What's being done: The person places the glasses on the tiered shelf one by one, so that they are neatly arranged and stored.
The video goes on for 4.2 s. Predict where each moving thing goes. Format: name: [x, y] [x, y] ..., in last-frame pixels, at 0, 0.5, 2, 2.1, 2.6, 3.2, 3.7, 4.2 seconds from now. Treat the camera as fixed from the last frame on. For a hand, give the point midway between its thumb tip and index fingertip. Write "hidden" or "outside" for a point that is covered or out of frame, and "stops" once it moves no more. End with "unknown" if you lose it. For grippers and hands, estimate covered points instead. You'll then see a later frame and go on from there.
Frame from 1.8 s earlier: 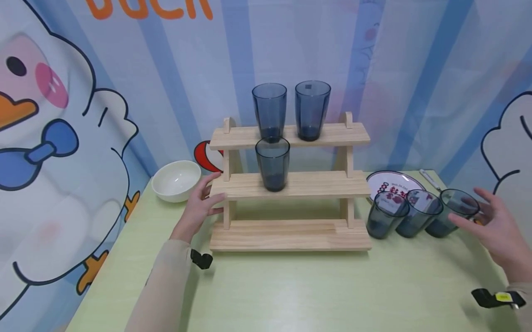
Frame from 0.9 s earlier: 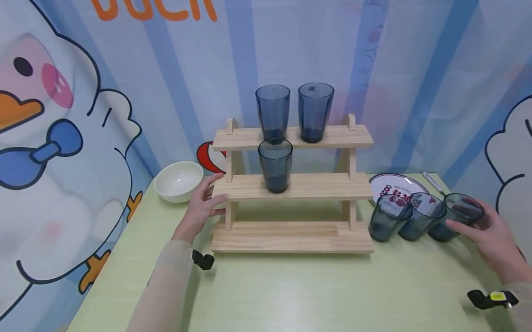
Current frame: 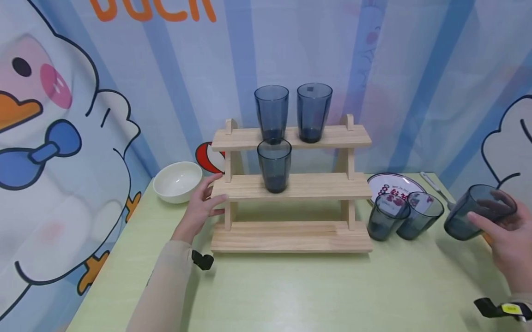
dark blue drinking glass: [479, 212] [481, 196] [350, 172] [345, 172] [331, 168] [319, 166] stops
right hand: [462, 199] [462, 184] [341, 162] [337, 162] [322, 157] [312, 153] stops

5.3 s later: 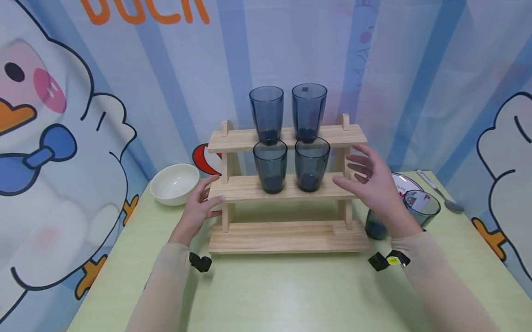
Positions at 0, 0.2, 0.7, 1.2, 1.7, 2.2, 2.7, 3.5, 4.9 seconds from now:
right hand: [337, 160] [350, 162] [377, 167] [392, 179] [404, 187] [407, 193] [405, 197] [405, 199] [424, 196]

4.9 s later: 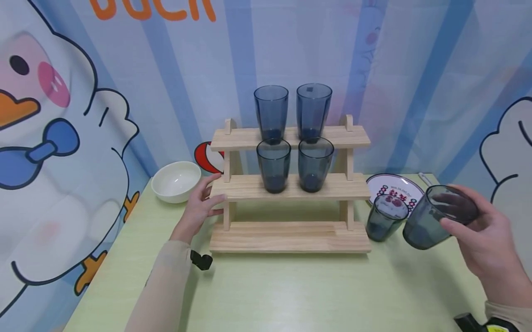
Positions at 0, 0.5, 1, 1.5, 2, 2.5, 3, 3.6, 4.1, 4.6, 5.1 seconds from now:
dark blue drinking glass: [438, 217] [400, 218] [355, 222] [324, 220] [300, 219] [287, 219] [279, 219] stops
right hand: [427, 198] [390, 203] [348, 208] [318, 207] [295, 206] [283, 206] [275, 206] [272, 207] [273, 206] [292, 207] [326, 208]

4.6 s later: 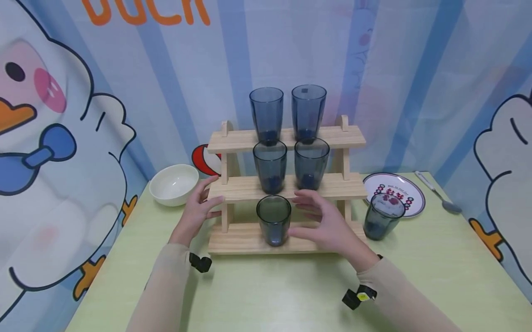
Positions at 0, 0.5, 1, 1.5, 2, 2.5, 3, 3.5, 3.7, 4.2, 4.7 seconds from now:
dark blue drinking glass: [382, 217] [382, 217] [382, 217] [382, 217] [382, 217] [381, 217] [380, 216] [383, 219] [389, 219] [397, 220] [391, 220]
right hand: [290, 207] [323, 207] [362, 198] [382, 194] [381, 199] [374, 205] [374, 203] [376, 206] [379, 207] [385, 207] [379, 207]

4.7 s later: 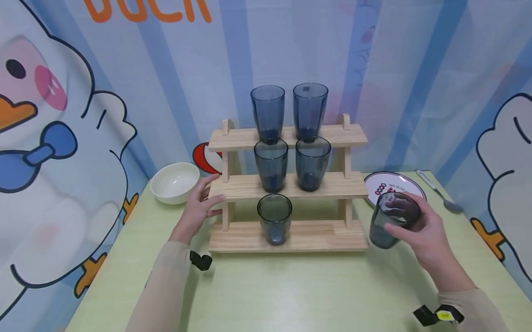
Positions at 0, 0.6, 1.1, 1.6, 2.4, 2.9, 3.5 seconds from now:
dark blue drinking glass: [394, 219] [365, 220] [339, 220] [325, 219] [316, 218] stops
right hand: [380, 206] [354, 207] [331, 209] [317, 207] [307, 207] stops

